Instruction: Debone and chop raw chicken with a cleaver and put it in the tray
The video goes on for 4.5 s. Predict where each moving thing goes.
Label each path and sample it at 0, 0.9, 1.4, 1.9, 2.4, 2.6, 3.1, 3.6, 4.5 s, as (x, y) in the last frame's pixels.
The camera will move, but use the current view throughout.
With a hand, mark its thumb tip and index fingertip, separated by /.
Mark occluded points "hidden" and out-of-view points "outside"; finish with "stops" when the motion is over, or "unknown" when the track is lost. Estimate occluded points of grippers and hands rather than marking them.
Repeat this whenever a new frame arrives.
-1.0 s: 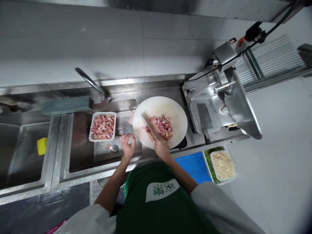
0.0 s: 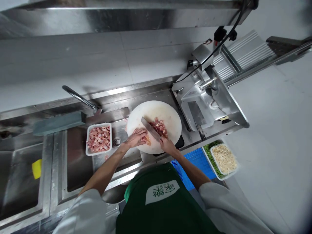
steel cleaver: (152, 131) (150, 129) (145, 126) (141, 129) (140, 137) (137, 131) (151, 130) (144, 133) (178, 134)
pile of chopped chicken: (159, 127) (159, 127) (159, 127) (159, 127) (159, 127) (159, 127) (159, 127) (159, 127) (161, 135)
small piece of raw chicken: (146, 139) (147, 139) (143, 142) (141, 142) (140, 146) (140, 145) (142, 143) (142, 145) hidden
left hand: (147, 142)/(148, 136) (149, 143)/(148, 142) (139, 146)/(138, 144) (139, 149)/(138, 148) (138, 150)/(136, 150) (137, 150)/(136, 150) (147, 143)/(146, 145) (145, 146)/(146, 145) (163, 146)/(164, 132)
right hand: (160, 140)/(160, 135) (158, 140)/(158, 137) (154, 140)/(154, 136) (151, 144)/(151, 138) (149, 147)/(149, 143) (146, 146)/(147, 141) (158, 142)/(159, 139) (152, 144)/(152, 141) (178, 144)/(180, 148)

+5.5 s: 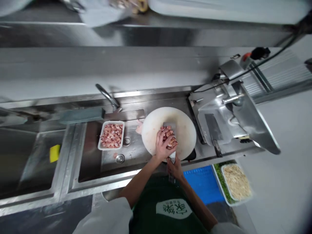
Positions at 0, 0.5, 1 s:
steel cleaver: (171, 142) (115, 145) (159, 136)
pile of chopped chicken: (169, 136) (92, 136) hidden
left hand: (175, 145)/(172, 136) (110, 133)/(106, 131) (117, 131)/(119, 130)
right hand: (165, 158)/(168, 159) (111, 151)/(119, 150) (158, 149)/(162, 156)

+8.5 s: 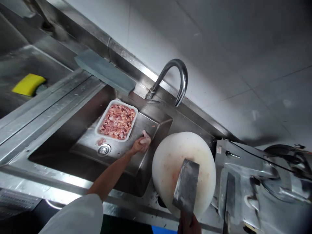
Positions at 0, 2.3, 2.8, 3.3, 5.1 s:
steel cleaver: (186, 187) (204, 192) (207, 194) (206, 197) (192, 171)
raw chicken leg: hidden (184, 172) (184, 173) (187, 208) (177, 195)
right hand: (181, 206)/(181, 219) (201, 215)/(200, 218) (206, 222)/(200, 218) (207, 224)/(203, 208) (195, 193)/(191, 188)

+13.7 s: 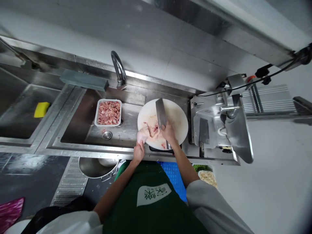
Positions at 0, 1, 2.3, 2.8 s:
steel cleaver: (161, 115) (160, 120) (153, 123) (155, 124)
left hand: (141, 141)/(141, 141) (147, 142)/(147, 146) (150, 142)/(148, 147) (151, 142)/(149, 148)
right hand: (163, 125)/(165, 120) (162, 137)/(164, 130) (157, 135)/(159, 130) (156, 142)/(158, 135)

